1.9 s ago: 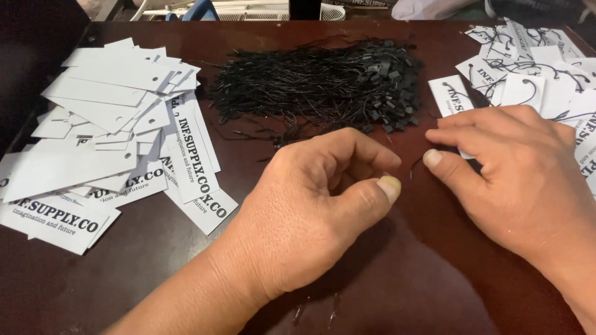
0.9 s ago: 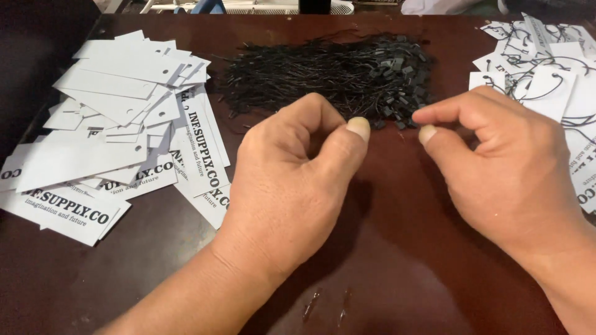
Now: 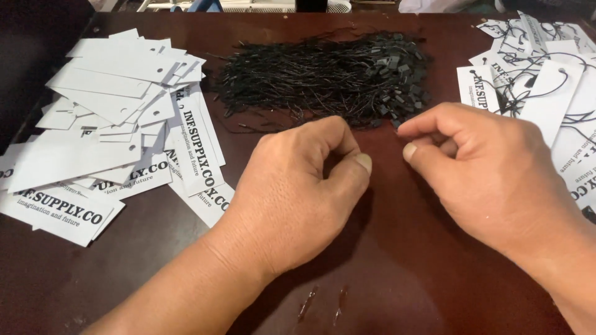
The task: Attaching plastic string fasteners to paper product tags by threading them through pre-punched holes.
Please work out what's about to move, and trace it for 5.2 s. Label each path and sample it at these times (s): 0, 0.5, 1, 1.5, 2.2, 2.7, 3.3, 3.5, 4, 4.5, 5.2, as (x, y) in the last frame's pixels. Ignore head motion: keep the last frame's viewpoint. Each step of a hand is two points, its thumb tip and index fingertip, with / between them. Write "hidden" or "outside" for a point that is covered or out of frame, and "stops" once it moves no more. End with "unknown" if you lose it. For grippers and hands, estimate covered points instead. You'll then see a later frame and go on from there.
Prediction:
black string fastener: hidden hidden hidden hidden (377, 140) (386, 134) (390, 150) (389, 154) (431, 119) (446, 109) (394, 152)
left hand: (358, 161)/(344, 184) (366, 181)/(348, 197) (366, 183)/(346, 203) (367, 183)/(352, 199) (367, 182)/(353, 198) (354, 159)/(360, 136) (378, 164)/(377, 129) (382, 159)/(356, 173) (354, 139)/(345, 144) (346, 129)/(341, 144) (397, 160)/(382, 145)
right hand: (412, 151)/(402, 141) (421, 137)/(411, 138) (404, 146)/(395, 118) (404, 148)/(386, 123) (404, 150)/(406, 144) (415, 138)/(431, 144) (406, 155)/(401, 149) (405, 156)/(404, 150) (499, 108)/(488, 95) (542, 89)/(535, 76) (399, 182)/(391, 124)

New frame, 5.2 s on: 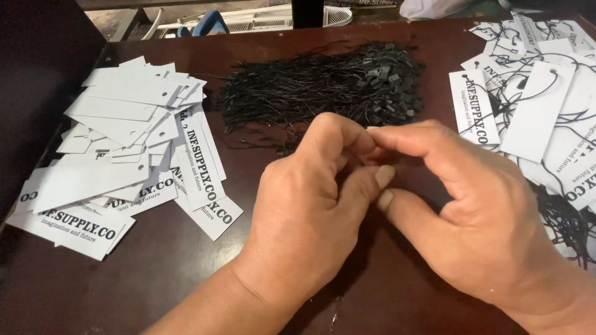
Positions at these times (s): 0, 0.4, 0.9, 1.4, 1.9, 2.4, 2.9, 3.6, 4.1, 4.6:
black string fastener: (377, 163) (379, 171) (378, 178) (377, 179) (376, 179) (376, 180) (377, 179) (392, 167) (399, 150) (405, 151)
white paper product tag: (128, 86) (128, 86) (128, 86) (128, 86) (128, 86) (138, 92) (130, 110) (327, 186) (377, 189) (384, 186)
left hand: (379, 170)/(365, 157) (362, 167)/(366, 158) (369, 170)/(371, 149) (274, 101)/(279, 100) (133, 101)/(120, 66) (121, 112)/(148, 89) (134, 102)/(148, 102) (299, 195)/(330, 147) (373, 195)/(399, 155) (367, 219)/(402, 151)
right hand: (384, 191)/(372, 136) (393, 168)/(389, 179) (370, 189)/(374, 185) (389, 170)/(393, 185) (389, 171)/(392, 188) (390, 170)/(393, 187) (389, 171)/(391, 184) (401, 162)/(401, 170) (405, 159)/(406, 171) (411, 154)/(407, 168)

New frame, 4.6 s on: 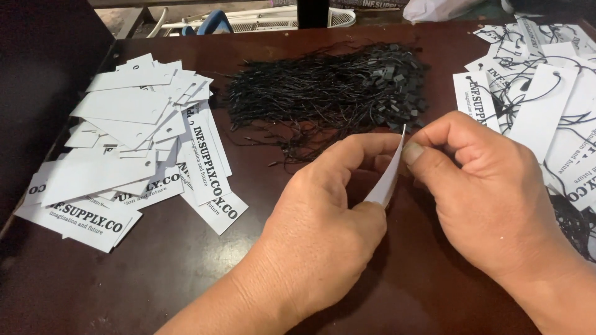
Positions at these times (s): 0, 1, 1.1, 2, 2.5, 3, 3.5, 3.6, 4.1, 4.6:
black string fastener: (408, 149) hidden hidden (397, 152) (404, 138) (448, 108) (446, 107) (447, 94) (518, 86) (543, 95)
white paper product tag: (387, 181) (435, 219) (440, 215) (423, 180) (425, 162) (452, 146) (461, 141) (456, 138) (519, 125) (553, 120)
left hand: (370, 214)/(405, 148) (386, 150)/(386, 167) (386, 149)/(381, 165) (368, 141)/(366, 162) (384, 155)/(376, 168) (383, 167)/(377, 164) (375, 187)/(369, 202) (388, 188)/(389, 187) (388, 176)/(395, 171) (385, 174)/(394, 170)
right hand: (413, 152)/(410, 166) (417, 156)/(398, 178) (424, 147)/(402, 180) (424, 151)/(443, 129) (433, 154)/(423, 143) (461, 137)/(465, 121) (462, 134)/(470, 111) (463, 131)/(467, 109) (534, 126)/(549, 95) (565, 136)/(571, 101)

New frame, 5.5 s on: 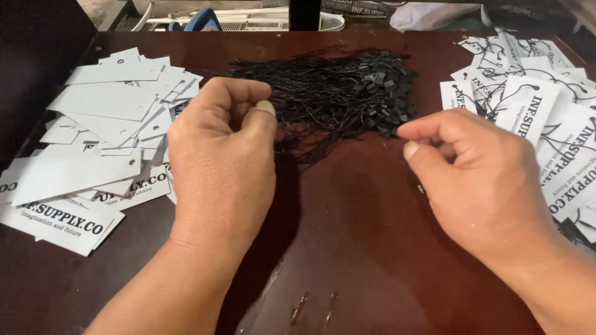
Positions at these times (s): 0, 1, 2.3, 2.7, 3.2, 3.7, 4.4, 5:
black string fastener: hidden hidden (382, 142) (381, 164) (379, 139) (379, 178) (384, 184) (377, 145)
left hand: (258, 110)/(275, 100) (293, 127)/(309, 124) (335, 151)/(346, 135) (373, 180)/(388, 158) (316, 140)/(319, 153) (379, 172)/(358, 186) (373, 170)/(386, 177) (322, 143)/(330, 147)
right hand: (416, 147)/(402, 138) (389, 164)/(393, 144) (414, 150)/(419, 151) (394, 165)/(397, 156) (440, 141)/(437, 136) (369, 187)/(370, 180) (376, 192)/(364, 172) (416, 141)/(408, 155)

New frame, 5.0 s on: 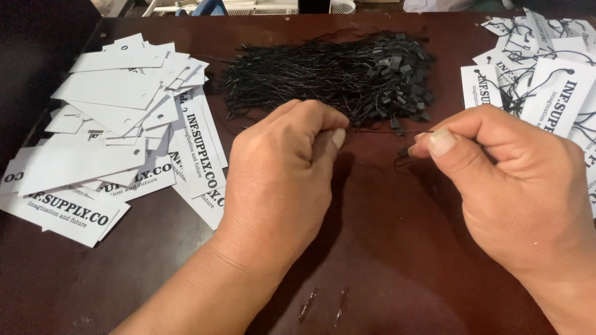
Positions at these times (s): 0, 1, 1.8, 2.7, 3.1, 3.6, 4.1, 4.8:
black string fastener: (391, 134) (383, 165) (380, 164) (383, 165) (383, 166) (384, 164) stops
white paper product tag: hidden hidden hidden hidden hidden hidden (134, 102) (237, 100)
left hand: (332, 132)/(341, 136) (374, 160)/(388, 104) (208, 100)/(200, 93) (152, 130)/(143, 111) (113, 129)/(149, 75) (153, 114)/(136, 73) (152, 103)/(140, 94) (214, 112)/(230, 83)
right hand: (434, 130)/(424, 145) (385, 172)/(381, 162) (393, 162)/(395, 176) (394, 165)/(398, 179) (394, 166)/(397, 178) (396, 166)/(399, 181) stops

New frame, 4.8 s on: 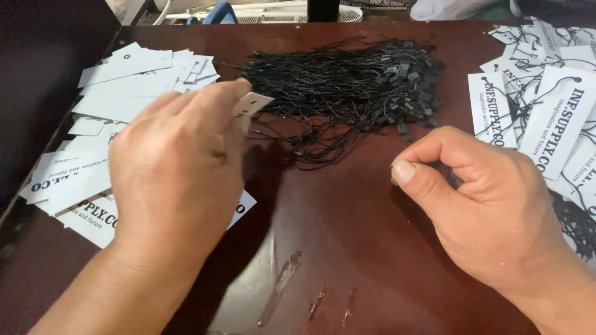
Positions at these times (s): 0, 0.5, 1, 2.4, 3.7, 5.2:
black string fastener: (393, 167) (402, 163) (409, 149) hidden (397, 172) (432, 136)
white paper product tag: (250, 107) (348, 191) (400, 205) (422, 234) (434, 239) (450, 179)
left hand: (228, 118)/(243, 90) (331, 173)/(371, 167) (388, 184)/(420, 156) (392, 172)/(396, 176) (394, 181)/(381, 194) (378, 177)/(371, 186)
right hand: (406, 169)/(406, 183) (415, 162)/(412, 166) (423, 156)/(428, 163) (400, 168)/(399, 174) (410, 176)/(397, 178) (464, 128)/(463, 131)

